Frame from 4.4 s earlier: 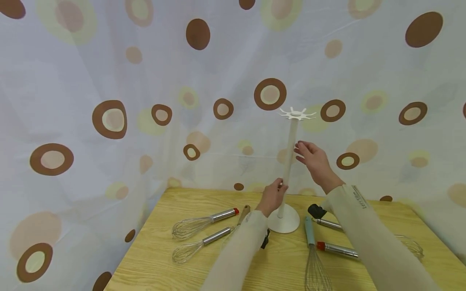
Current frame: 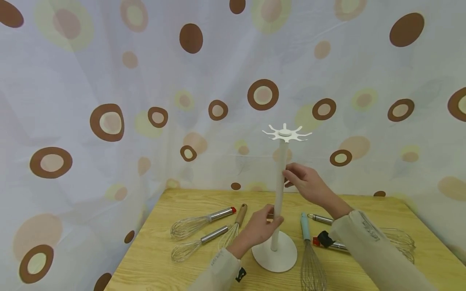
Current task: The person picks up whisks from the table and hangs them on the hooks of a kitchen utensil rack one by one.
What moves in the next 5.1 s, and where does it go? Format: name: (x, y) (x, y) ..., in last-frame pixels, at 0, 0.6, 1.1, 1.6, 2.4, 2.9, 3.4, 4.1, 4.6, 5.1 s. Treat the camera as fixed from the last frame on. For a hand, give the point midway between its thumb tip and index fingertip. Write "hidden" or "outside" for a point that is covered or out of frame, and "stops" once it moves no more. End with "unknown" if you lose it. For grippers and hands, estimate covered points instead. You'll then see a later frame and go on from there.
large steel whisk with red cap: (348, 249) (348, 249) (348, 249) (348, 249) (356, 250) (347, 233) (337, 215) (322, 182) (319, 178) (313, 177)
left hand: (285, 209) (263, 156) (269, 131) (273, 132) stops
right hand: (284, 171) (312, 193) (326, 216) (333, 234) (332, 241) (325, 221) (318, 202) (316, 167) (314, 161) (309, 161)

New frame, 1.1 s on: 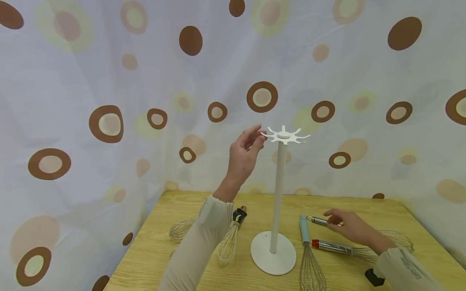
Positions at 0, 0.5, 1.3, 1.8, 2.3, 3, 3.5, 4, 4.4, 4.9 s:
large steel whisk with red cap: (355, 252) (355, 252) (355, 252) (346, 235) (335, 217) (320, 184) (317, 180) (311, 179) (310, 179) (304, 181)
right hand: (325, 218) (332, 236) (330, 243) (324, 223) (317, 203) (314, 169) (312, 163) (308, 163) (306, 163) (302, 165)

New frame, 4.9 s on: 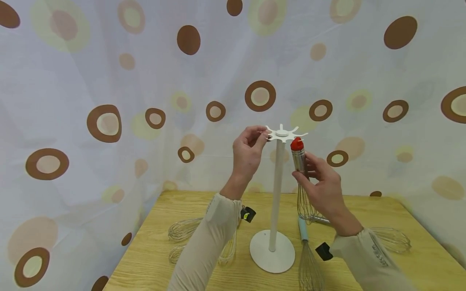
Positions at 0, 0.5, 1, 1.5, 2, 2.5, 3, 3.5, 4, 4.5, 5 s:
large steel whisk with red cap: (302, 178) (301, 177) (296, 179) (276, 183) stops
long all-steel whisk: (348, 227) (348, 227) (348, 227) (348, 227) (348, 227) (348, 227) (348, 227) (346, 225) (347, 228) (344, 222) (337, 209)
right hand: (300, 163) (298, 164) (295, 167) (304, 179) (317, 196) (323, 209) (326, 215) (328, 218) (328, 221) (328, 213) (325, 197)

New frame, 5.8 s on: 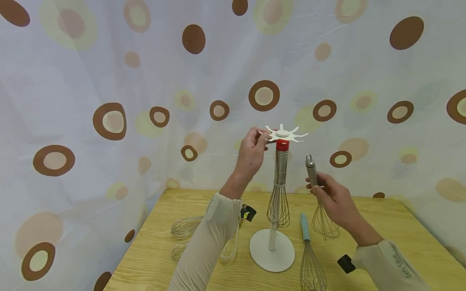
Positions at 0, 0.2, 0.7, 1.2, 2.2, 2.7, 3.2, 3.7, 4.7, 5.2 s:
long all-steel whisk: (317, 193) (315, 187) (311, 183) (307, 186) (294, 186) (291, 188) (287, 191) stops
right hand: (313, 178) (312, 173) (307, 166) (303, 168) (295, 169) (291, 171) (299, 181) (306, 195) (309, 223) (307, 224)

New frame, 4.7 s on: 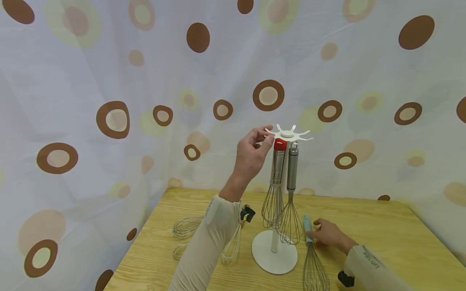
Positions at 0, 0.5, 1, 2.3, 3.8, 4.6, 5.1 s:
whisk with light blue handle: (310, 247) (310, 247) (311, 249) (313, 223) (315, 186) (313, 188) (309, 187)
right hand: (312, 225) (310, 226) (311, 227) (312, 193) (317, 165) (313, 167) (311, 169)

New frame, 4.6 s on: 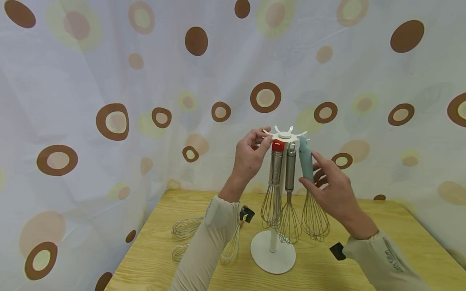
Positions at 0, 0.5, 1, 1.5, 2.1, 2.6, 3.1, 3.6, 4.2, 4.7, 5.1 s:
small all-steel whisk: (178, 252) (178, 252) (178, 252) (178, 252) (178, 252) (178, 252) (178, 252) (202, 241) (200, 234) (204, 223) (212, 207)
left hand: (275, 139) (274, 139) (275, 140) (270, 156) (251, 195) (233, 219) (230, 226) (226, 229) (224, 222) (229, 208) (238, 190)
right hand: (309, 166) (307, 169) (310, 171) (318, 153) (311, 140) stops

